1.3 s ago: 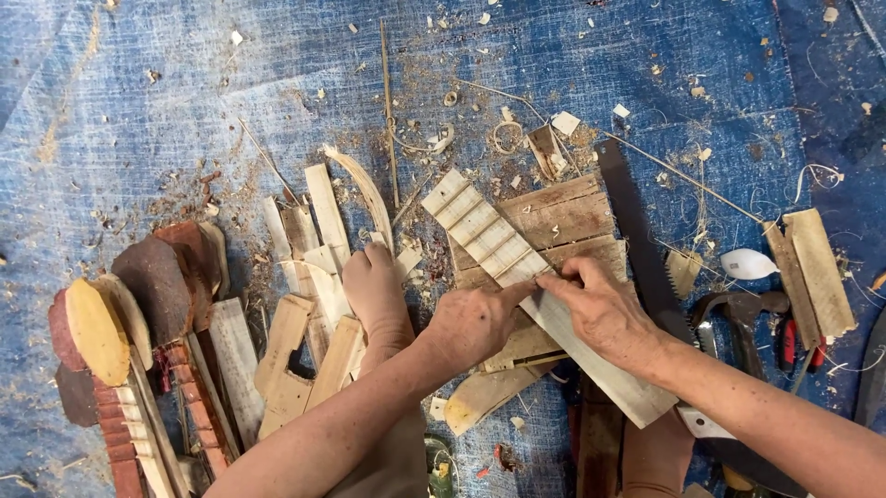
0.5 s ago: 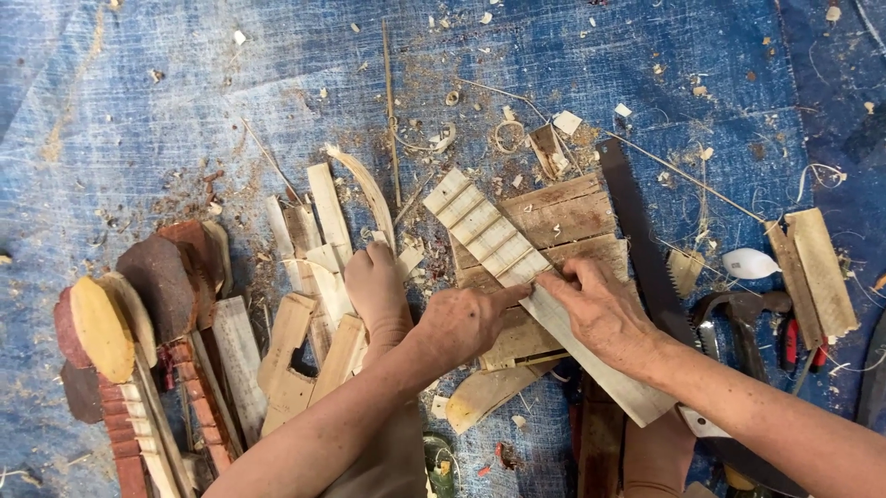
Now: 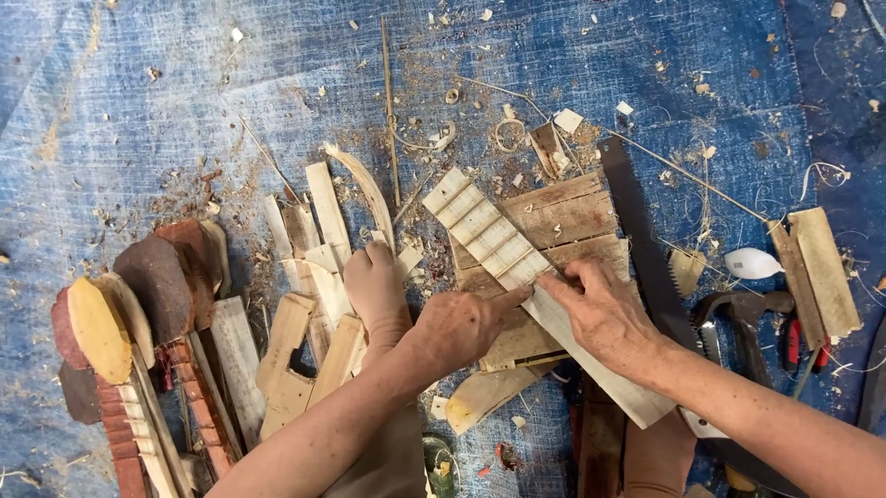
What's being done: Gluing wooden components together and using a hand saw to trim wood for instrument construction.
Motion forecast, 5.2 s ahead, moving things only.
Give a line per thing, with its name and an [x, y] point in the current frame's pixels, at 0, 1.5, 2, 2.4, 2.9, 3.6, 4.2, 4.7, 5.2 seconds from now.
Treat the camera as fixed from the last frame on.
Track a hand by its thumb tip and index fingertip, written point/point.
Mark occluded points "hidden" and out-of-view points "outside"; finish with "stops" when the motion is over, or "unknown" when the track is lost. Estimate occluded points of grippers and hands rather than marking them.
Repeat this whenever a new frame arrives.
left hand: [499, 310]/[524, 283] [442, 290]/[438, 294] [440, 292]/[435, 296] [443, 294]/[438, 298] [444, 288]/[414, 280] [519, 287]/[516, 286] [524, 297]/[520, 291] [523, 291]/[531, 289] [519, 292]/[531, 288]
right hand: [565, 301]/[543, 269] [556, 297]/[550, 273] [558, 295]/[549, 274] [554, 288]/[545, 280] [549, 283]/[545, 278] [545, 288]/[546, 281] [552, 275]/[548, 270] stops

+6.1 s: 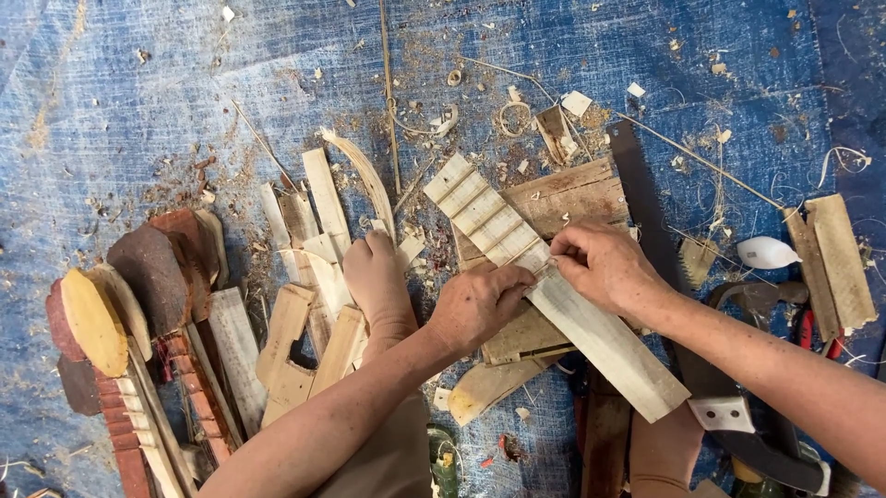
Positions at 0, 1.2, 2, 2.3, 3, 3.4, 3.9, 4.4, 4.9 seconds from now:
pale wooden fretboard with frets: [555, 288] [586, 288] [565, 289] stops
small white glue bottle: [764, 253] [764, 253] [722, 260] [597, 321] [598, 322] [602, 323] [607, 322] stops
left hand: [520, 291]/[532, 284] [531, 275]/[543, 265] [512, 263]/[514, 250] [522, 279]/[530, 254] [548, 301]/[552, 273] [542, 297]/[552, 265] [552, 307]/[562, 271] [564, 316]/[574, 289] [551, 306]/[550, 284]
right hand: [558, 264]/[557, 257] [770, 314]/[793, 307] [701, 282]/[743, 236] [593, 353]/[597, 304] [598, 354]/[603, 313] [601, 357]/[605, 322] [607, 355]/[609, 323] [605, 356]/[620, 313] [608, 352]/[621, 311]

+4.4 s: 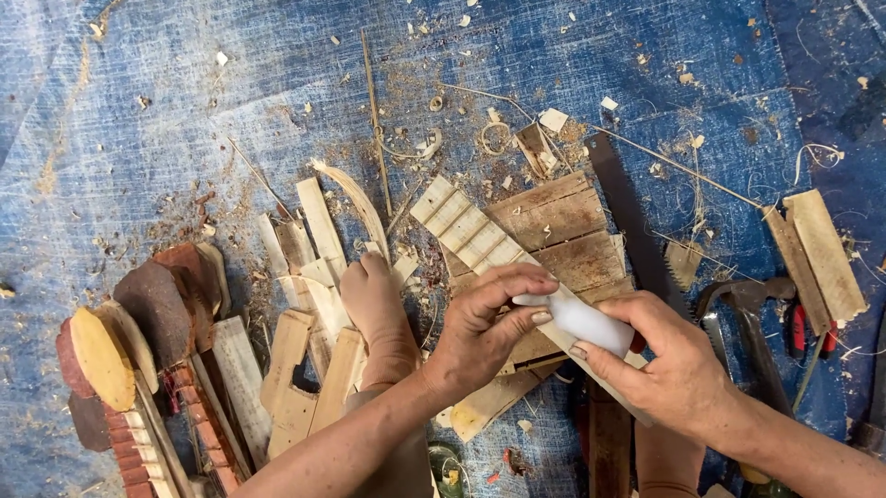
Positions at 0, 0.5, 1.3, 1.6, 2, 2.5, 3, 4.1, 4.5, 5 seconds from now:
small white glue bottle: [594, 325] [593, 323] [592, 336] [594, 340] [583, 331] [612, 276] [741, 179] [534, 300] [546, 293] [546, 300]
white glue nozzle cap: [530, 299] [529, 294] [541, 317] [539, 315] [538, 313] [628, 232] [740, 132] [679, 165] [648, 182] [610, 265]
left hand: [544, 317]/[550, 290] [531, 308]/[529, 288] [531, 321]/[544, 305] [533, 331]/[542, 324] [537, 329]/[552, 295] [546, 347]/[538, 264] [544, 341]/[544, 286] [538, 328]/[534, 278] [547, 326]/[543, 280] [549, 333]/[546, 287]
right hand: [589, 356]/[600, 314] [592, 353]/[601, 312] [593, 370]/[592, 332] [603, 371]/[596, 330] [589, 361]/[580, 320] [617, 307]/[614, 265] [733, 197]/[754, 173] [758, 168]/[741, 139] [651, 199]/[644, 159] [626, 287]/[619, 252]

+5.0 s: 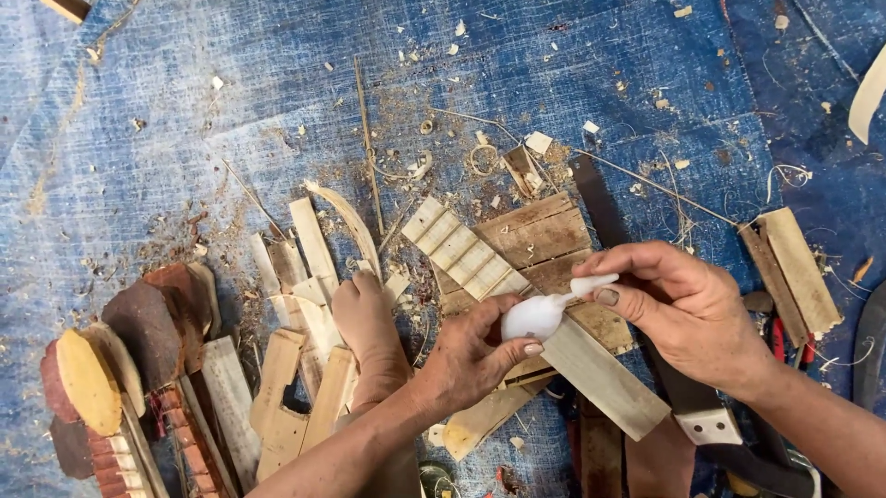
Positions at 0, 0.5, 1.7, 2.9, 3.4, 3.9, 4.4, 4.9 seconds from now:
small white glue bottle: [532, 320] [529, 319] [528, 329] [522, 328] [522, 322] [539, 327] [686, 148] [725, 136]
white glue nozzle cap: [591, 285] [581, 293] [582, 305] [575, 321] [574, 324] [589, 340] [718, 133] [757, 122]
left hand: [536, 351]/[531, 307] [535, 352]/[530, 306] [532, 360]/[530, 319] [524, 353]/[517, 316] [523, 349]/[512, 306] [527, 350]/[522, 301] [376, 270]/[385, 282] [496, 322]/[494, 315]
right hand: [607, 305]/[599, 272] [600, 314]/[586, 284] [613, 320]/[588, 296] [594, 345]/[587, 312] [582, 353]/[574, 311] [564, 356]/[541, 310] [674, 163]/[690, 142] [717, 151]/[733, 137]

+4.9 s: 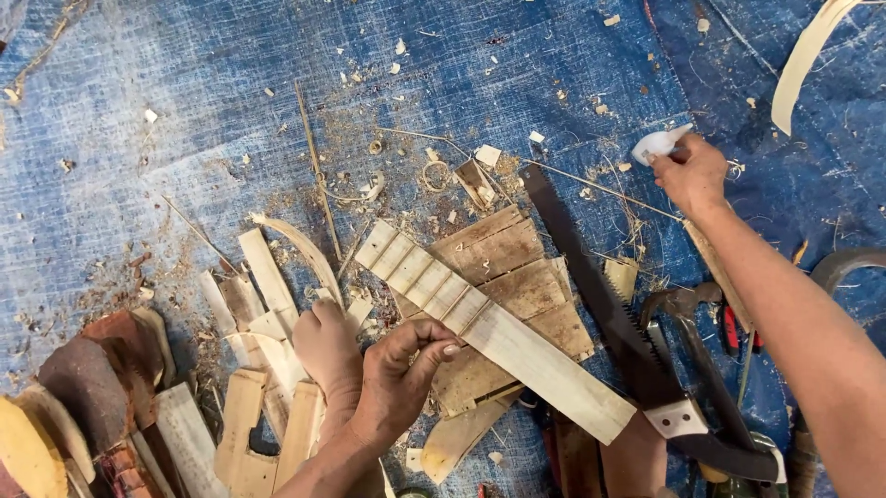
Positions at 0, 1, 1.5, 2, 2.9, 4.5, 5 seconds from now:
pale wooden fretboard with frets: [494, 331] [494, 331] [494, 331] [488, 326] outside [303, 461] outside
small white glue bottle: [655, 147] [678, 144] stops
white glue nozzle cap: [681, 133] [709, 129] stops
left hand: [455, 350]/[453, 343] [451, 338]/[451, 328] [438, 325]/[440, 321] [439, 317]/[443, 313] outside [322, 442]/[309, 428] [418, 491]/[378, 488]
right hand: [654, 159]/[666, 145] [653, 180]/[692, 138] [598, 330]/[606, 277] [575, 420]/[564, 355] outside [337, 414]/[342, 424] [316, 448]/[320, 461]

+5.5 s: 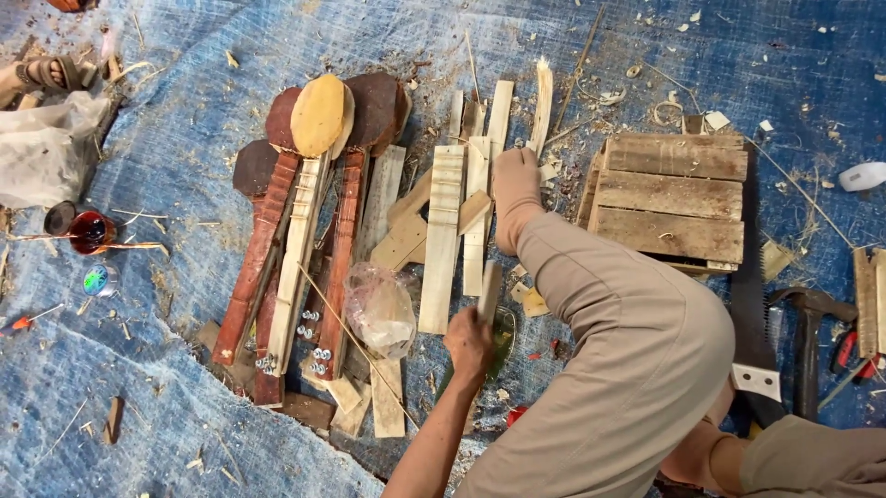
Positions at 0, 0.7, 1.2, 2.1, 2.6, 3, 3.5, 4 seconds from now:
plain pale wooden slat: [480, 321] [505, 343] [505, 343] [494, 350] [476, 311] [481, 309] [440, 315] [431, 184]
left hand: [493, 324]/[482, 310] [484, 291]/[467, 279] [467, 287]/[454, 279] [464, 413]/[442, 393] [433, 352]/[429, 355] [444, 325]/[437, 334] [416, 311]/[421, 299] [283, 209]/[288, 192]
right hand: [508, 167]/[498, 177] [516, 194]/[515, 196] [509, 168]/[521, 188] [521, 185]/[528, 196] [510, 181]/[522, 184] [518, 174]/[526, 171] [817, 458]/[821, 449] outside

